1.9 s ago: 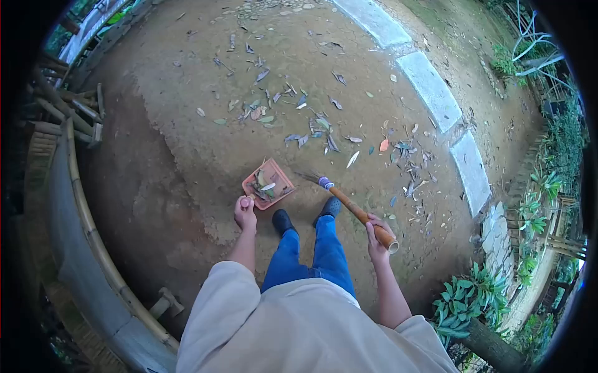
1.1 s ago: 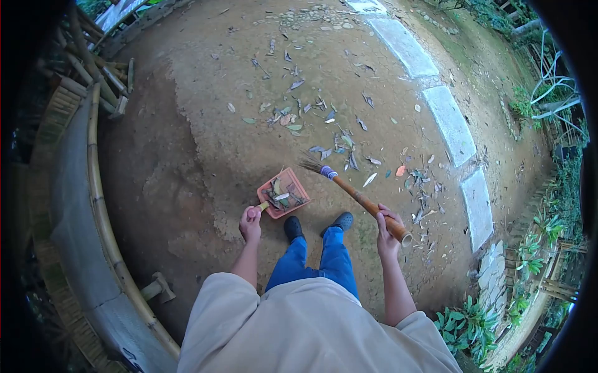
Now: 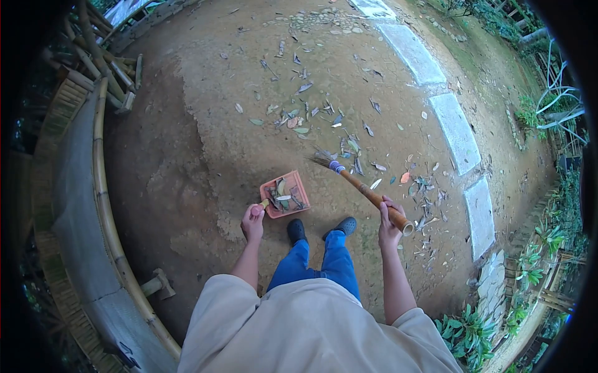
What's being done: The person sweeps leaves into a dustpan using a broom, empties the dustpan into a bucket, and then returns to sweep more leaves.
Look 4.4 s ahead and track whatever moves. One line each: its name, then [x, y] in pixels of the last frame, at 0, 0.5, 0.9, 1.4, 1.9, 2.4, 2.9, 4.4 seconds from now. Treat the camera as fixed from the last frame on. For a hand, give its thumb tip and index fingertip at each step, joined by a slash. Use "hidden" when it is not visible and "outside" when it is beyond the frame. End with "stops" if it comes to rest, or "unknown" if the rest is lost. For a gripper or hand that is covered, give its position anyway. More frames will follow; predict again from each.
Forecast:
bamboo-handled broom: [362, 187] [382, 174] [380, 171] [383, 169] [365, 157] [363, 166] [345, 171] [341, 104]
orange dustpan: [284, 194] [301, 178] [306, 169] [308, 171] [301, 178] [292, 185] [266, 195] [273, 133]
pile of dry leaves: [283, 197] [300, 180] [305, 171] [307, 174] [299, 180] [290, 189] [264, 199] [272, 136]
left hand: [263, 211]/[257, 204] [281, 189]/[273, 184] [293, 181]/[285, 175] [288, 186]/[280, 181] [285, 198]/[279, 191] [270, 206]/[264, 199] [246, 218]/[240, 212] [262, 153]/[253, 151]
right hand: [382, 204]/[384, 203] [397, 191]/[399, 190] [397, 186]/[400, 186] [411, 186]/[411, 186] [386, 168]/[387, 168] [380, 174]/[382, 172] [370, 178]/[372, 179] [357, 115]/[359, 113]

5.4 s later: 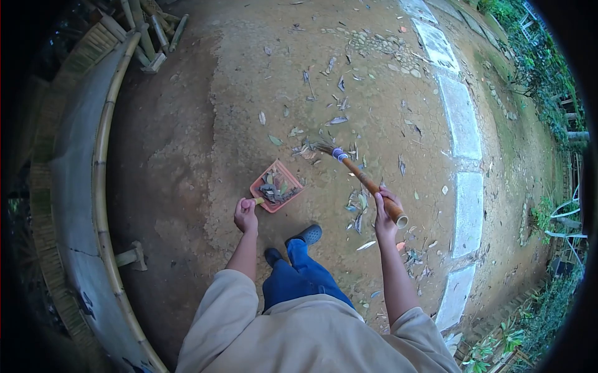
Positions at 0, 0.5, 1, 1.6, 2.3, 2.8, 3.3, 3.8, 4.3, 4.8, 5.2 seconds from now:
bamboo-handled broom: [361, 176] [347, 177] [326, 215] [321, 208] [286, 230] [303, 231] [281, 241] [290, 242] [287, 270] [288, 305] [264, 308]
orange dustpan: [276, 186] [272, 185] [263, 188] [239, 196] [236, 199] [229, 203] [229, 207] [225, 210] [217, 227] [219, 255] [216, 261]
pile of dry leaves: [274, 189] [270, 189] [262, 191] [237, 198] [235, 201] [229, 205] [229, 208] [225, 211] [217, 229] [219, 256] [216, 263]
left hand: [253, 202]/[244, 198] [254, 204]/[243, 198] [248, 205]/[241, 200] [219, 214]/[214, 208] [218, 216]/[212, 210] [210, 222]/[206, 214] [212, 223]/[207, 215] [204, 227]/[199, 221] [195, 242]/[190, 236] [198, 267]/[192, 261] [198, 270]/[193, 265]
right hand: [377, 195]/[380, 193] [355, 197]/[359, 189] [353, 237]/[356, 230] [332, 231]/[337, 227] [305, 256]/[310, 251] [312, 251]/[317, 247] [299, 260]/[303, 256] [302, 261]/[307, 258] [300, 288]/[306, 284] [296, 320]/[301, 318] [268, 322]/[272, 321]

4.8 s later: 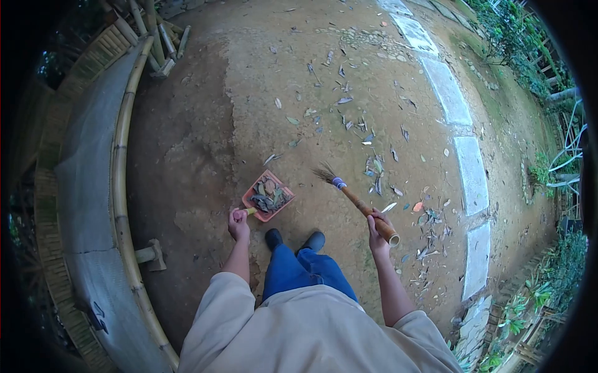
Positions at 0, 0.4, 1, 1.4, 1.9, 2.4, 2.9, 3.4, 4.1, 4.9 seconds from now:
bamboo-handled broom: [358, 203] [334, 217] [319, 231] [318, 215] [297, 226] [303, 193] [288, 150] [284, 167] [252, 148] [248, 161]
orange dustpan: [268, 196] [264, 207] [252, 207] [244, 202] [241, 204] [241, 194] [238, 180] [237, 181] [219, 187] [217, 184]
pile of dry leaves: [268, 197] [264, 209] [252, 209] [244, 203] [241, 206] [241, 195] [238, 181] [237, 183] [219, 188] [218, 186]
left hand: [245, 212]/[238, 208] [243, 221]/[236, 217] [232, 220]/[226, 215] [225, 217]/[220, 213] [224, 219]/[218, 214] [220, 208]/[214, 204] [224, 199]/[218, 197] [220, 201]/[213, 199] [207, 206]/[201, 206] [205, 204]/[199, 203]
right hand: [369, 217]/[373, 214] [339, 234]/[343, 230] [338, 252]/[341, 249] [334, 236]/[337, 234] [317, 243]/[319, 239] [322, 213]/[324, 210] [300, 167]/[302, 162] [307, 178]/[307, 173] [268, 160]/[266, 154] [267, 171]/[266, 164]

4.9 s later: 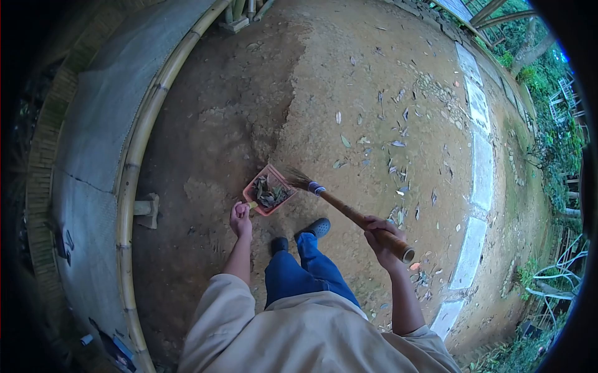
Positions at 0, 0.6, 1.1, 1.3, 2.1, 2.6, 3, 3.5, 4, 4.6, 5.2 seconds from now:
bamboo-handled broom: [349, 213] [406, 196] [400, 185] [404, 193] [432, 189] [424, 151] [405, 135] [419, 114] [415, 98] [398, 88] [400, 69]
orange dustpan: [269, 190] [311, 174] [329, 169] [330, 169] [340, 158] [342, 125] [335, 120] [333, 111] [333, 98] [326, 95] [321, 90]
pile of dry leaves: [269, 192] [310, 175] [328, 170] [329, 169] [339, 158] [342, 126] [335, 121] [333, 112] [331, 99] [326, 96] [321, 90]
left hand: [247, 206]/[240, 202] [290, 184]/[284, 178] [310, 182]/[303, 175] [309, 180]/[303, 172] [313, 158]/[307, 150] [321, 130]/[316, 124] [317, 125]/[313, 119] [313, 113]/[308, 107] [311, 99]/[306, 93] [307, 98]/[300, 93] [298, 92]/[291, 90]
right hand: [365, 234]/[369, 227] [415, 213]/[418, 211] [404, 202]/[407, 199] [417, 212]/[420, 207] [443, 211]/[445, 209] [431, 169]/[435, 167] [417, 152]/[420, 149] [432, 133]/[435, 130] [426, 112]/[429, 111] [410, 101]/[412, 99] [414, 81]/[416, 79]

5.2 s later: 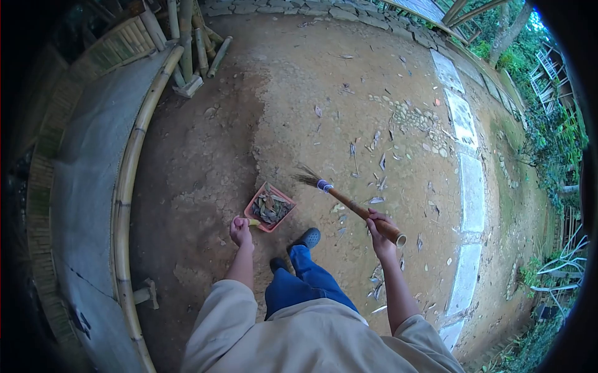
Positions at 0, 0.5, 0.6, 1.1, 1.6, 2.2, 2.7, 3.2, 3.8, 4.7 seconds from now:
bamboo-handled broom: [350, 204] [322, 172] [315, 171] [324, 174] [327, 153] [287, 123] [253, 124] [262, 109] [317, 105] [343, 82]
orange dustpan: [270, 207] [257, 196] [256, 194] [255, 191] [250, 177] [229, 152] [223, 143] [221, 136] [250, 119] [293, 97]
pile of dry leaves: [270, 208] [257, 197] [257, 196] [255, 192] [250, 178] [229, 153] [223, 144] [220, 137] [248, 120] [293, 98]
left hand: [246, 219]/[239, 216] [242, 211]/[235, 209] [242, 211]/[235, 209] [236, 209]/[229, 207] [223, 193]/[215, 191] [210, 163]/[205, 161] [204, 153]/[200, 151] [200, 147]/[196, 145] [229, 122]/[224, 118] [275, 100]/[272, 96]
right hand: [367, 221]/[370, 216] [333, 186]/[335, 183] [326, 185]/[328, 181] [348, 186]/[349, 181] [348, 167]/[350, 163] [301, 135]/[303, 132] [264, 136]/[266, 132] [278, 122]/[280, 118] [327, 117]/[330, 117] [358, 91]/[360, 90]

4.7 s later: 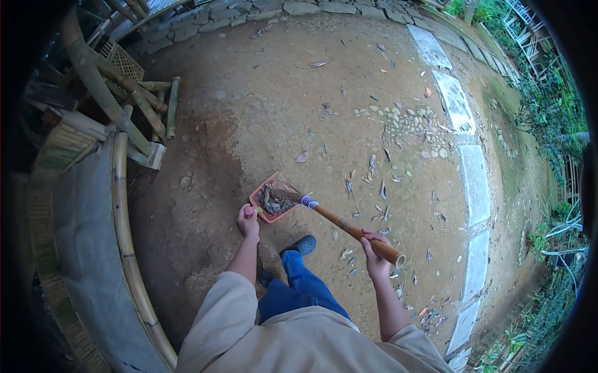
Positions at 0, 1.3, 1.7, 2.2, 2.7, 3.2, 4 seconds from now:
bamboo-handled broom: [340, 223] [318, 253] [328, 264] [310, 270] [311, 271] [332, 214] [337, 174]
orange dustpan: [275, 198] [269, 201] [260, 205] [258, 213] [254, 209] [257, 182] [267, 158]
pile of dry leaves: [275, 200] [269, 202] [260, 206] [257, 214] [254, 209] [257, 183] [267, 159]
left hand: [255, 210]/[248, 204] [247, 210]/[243, 202] [236, 212]/[233, 204] [236, 218]/[233, 210] [233, 211]/[229, 203] [234, 188]/[229, 181] [243, 167]/[238, 160]
right hand: [362, 240]/[365, 237] [330, 280]/[335, 279] [335, 292]/[339, 291] [315, 292]/[319, 292] [322, 301]/[327, 300] [341, 238]/[345, 237] [358, 196]/[362, 194]

